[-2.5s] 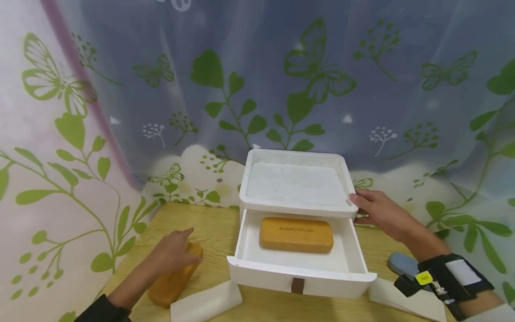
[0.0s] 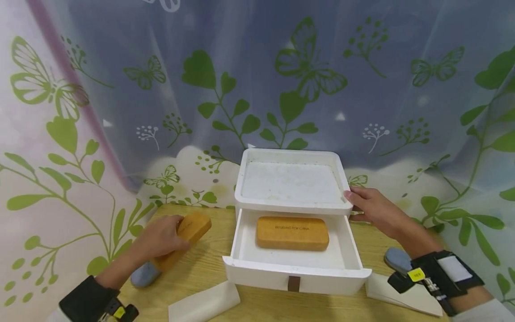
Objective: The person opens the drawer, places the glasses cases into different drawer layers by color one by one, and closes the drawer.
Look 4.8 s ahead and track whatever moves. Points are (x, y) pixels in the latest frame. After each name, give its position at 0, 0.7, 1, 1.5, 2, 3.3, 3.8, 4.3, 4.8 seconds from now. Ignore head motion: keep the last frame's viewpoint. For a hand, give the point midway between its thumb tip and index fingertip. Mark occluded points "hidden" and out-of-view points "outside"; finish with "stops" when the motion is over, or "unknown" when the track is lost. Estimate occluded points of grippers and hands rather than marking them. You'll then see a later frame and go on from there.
orange glasses case: (183, 241) (192, 211) (208, 204) (245, 197) (278, 207) (292, 251) stops
orange glasses case: (293, 233) (293, 233) (293, 233) (293, 233) (293, 233) (293, 233) (312, 222) (315, 220) (308, 223)
left hand: (191, 229) (200, 199) (216, 192) (250, 189) (281, 200) (295, 244) (287, 248) (290, 247) (288, 243)

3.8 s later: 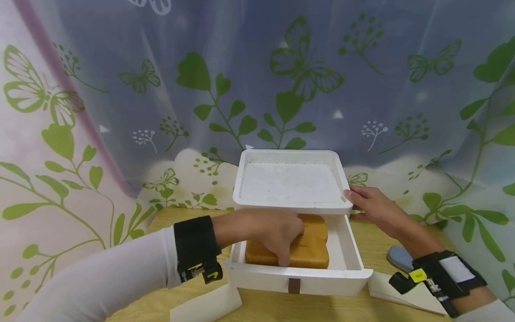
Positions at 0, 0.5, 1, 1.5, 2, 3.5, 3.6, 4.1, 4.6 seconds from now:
left hand: (286, 249) (289, 249) (288, 244) (288, 248) (289, 250) (284, 300) (283, 299) (289, 299) (295, 294)

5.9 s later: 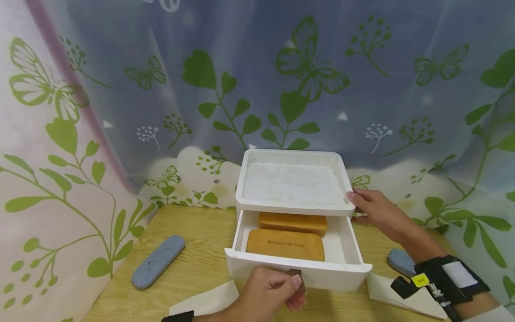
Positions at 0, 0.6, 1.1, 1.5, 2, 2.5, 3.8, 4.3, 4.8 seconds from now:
orange glasses case: (286, 245) (285, 236) (285, 227) (285, 220) hidden hidden hidden hidden hidden
white drawer with brown pull tab: (295, 263) (295, 253) (294, 242) (294, 233) (294, 225) stops
white drawer with brown pull tab: hidden hidden hidden (305, 252) (305, 252) (305, 252) (305, 252) (305, 252) (297, 245)
left hand: (300, 282) (299, 272) (299, 261) (298, 249) (298, 235) (297, 230) (285, 238) (284, 245) (290, 248)

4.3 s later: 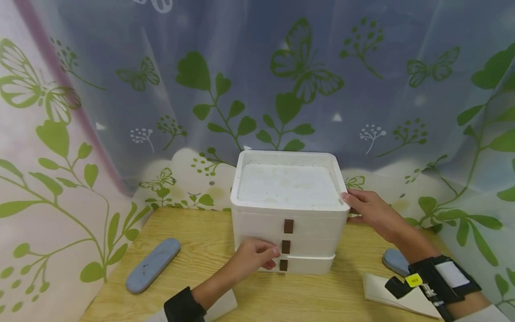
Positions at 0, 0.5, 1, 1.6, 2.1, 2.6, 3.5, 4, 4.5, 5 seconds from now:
white drawer with brown pull tab: (286, 247) (288, 247) (288, 247) (288, 247) (287, 249) (288, 250) (289, 258) (289, 263) (290, 267) (290, 271)
left hand: (279, 247) (286, 249) (288, 250) (287, 250) (287, 254) (287, 259) (288, 281) (288, 292) (288, 303) (288, 310)

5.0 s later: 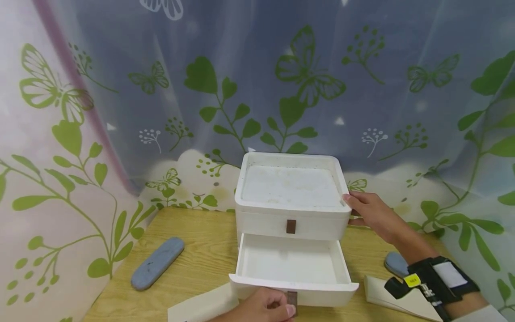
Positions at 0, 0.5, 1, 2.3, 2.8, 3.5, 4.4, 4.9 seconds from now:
cream glasses case: (204, 305) (204, 305) (204, 305) (204, 305) (204, 305) (207, 305) (207, 305) (200, 290)
left hand: (290, 308) (285, 314) (285, 313) (228, 275) (219, 278) (221, 296) (220, 299) (211, 285)

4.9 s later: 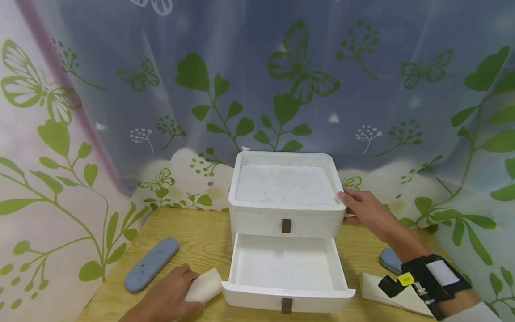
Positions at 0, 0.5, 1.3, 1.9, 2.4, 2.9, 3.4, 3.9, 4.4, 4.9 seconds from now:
cream glasses case: (193, 292) (187, 275) (219, 262) (270, 258) (292, 268) (288, 264) (284, 257) (284, 256) (277, 256) (277, 256)
left hand: (206, 286) (201, 266) (231, 253) (275, 252) (293, 263) (282, 264) (287, 250) (290, 254) (282, 221) (249, 189)

